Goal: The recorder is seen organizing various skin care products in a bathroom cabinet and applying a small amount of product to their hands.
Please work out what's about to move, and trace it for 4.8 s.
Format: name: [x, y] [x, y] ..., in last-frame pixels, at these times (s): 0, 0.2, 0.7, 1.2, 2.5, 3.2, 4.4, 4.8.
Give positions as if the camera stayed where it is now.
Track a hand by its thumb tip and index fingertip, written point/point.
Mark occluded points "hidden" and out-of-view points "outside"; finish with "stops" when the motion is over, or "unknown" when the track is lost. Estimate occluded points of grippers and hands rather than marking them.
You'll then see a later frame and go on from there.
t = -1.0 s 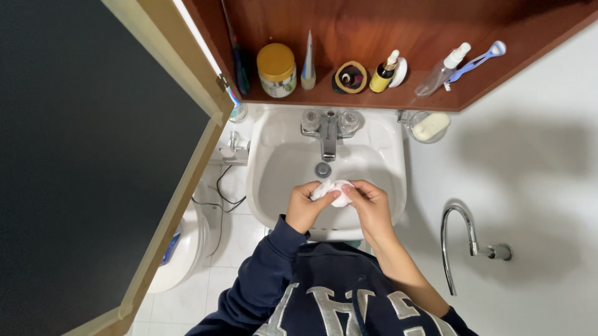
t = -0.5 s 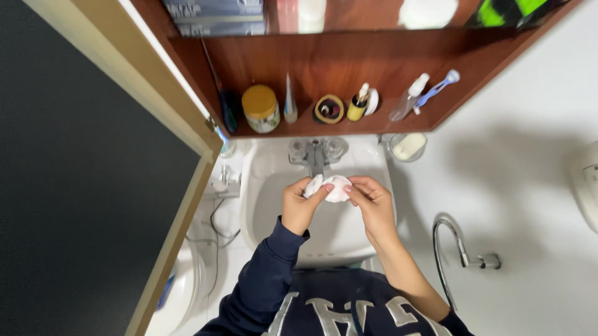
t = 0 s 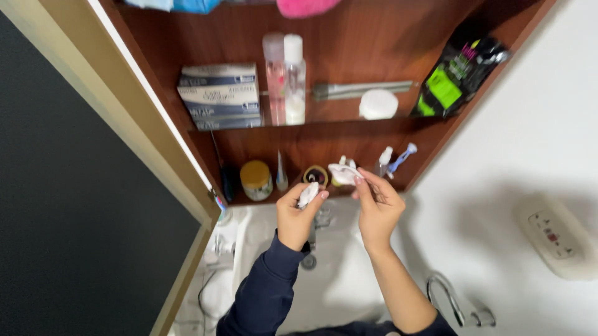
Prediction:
round white cotton pad: [344, 174] [339, 130] [336, 99] [336, 103] [317, 130] stops
crumpled white cotton pad: [308, 194] [306, 177] [305, 161] [300, 162] [272, 251] [264, 276] [266, 281] [278, 272]
left hand: [325, 194]/[322, 192] [323, 177]/[319, 174] [324, 160]/[318, 159] [318, 161]/[313, 161] [271, 264]/[262, 255] [250, 277]/[254, 267] [256, 286]/[252, 279] [266, 294]/[258, 279]
right hand: [359, 181]/[359, 172] [349, 144]/[349, 134] [341, 112]/[343, 102] [339, 116]/[344, 105] [280, 253]/[279, 249] [273, 270]/[266, 261] [277, 282]/[272, 272] [287, 273]/[282, 264]

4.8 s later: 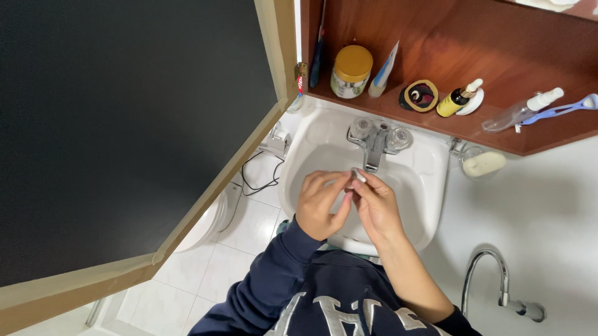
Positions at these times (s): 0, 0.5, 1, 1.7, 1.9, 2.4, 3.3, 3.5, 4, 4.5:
crumpled white cotton pad: [358, 177] [344, 186] [341, 192] [319, 232] [309, 251] [277, 295] [283, 316] [290, 311] [288, 280] [295, 284]
left hand: [348, 194]/[349, 176] [342, 194]/[340, 180] [334, 197]/[337, 189] [314, 239]/[313, 231] [302, 258]/[301, 250] [269, 305]/[270, 295] [276, 321]/[276, 312] [283, 316]/[282, 307] [281, 283]/[281, 274] [285, 287]/[287, 279]
right hand: [359, 182]/[355, 171] [350, 188]/[348, 179] [347, 190]/[341, 183] [325, 230]/[323, 221] [317, 250]/[314, 241] [286, 291]/[284, 284] [290, 315]/[291, 304] [297, 311]/[298, 303] [297, 282]/[298, 279] [304, 281]/[304, 279]

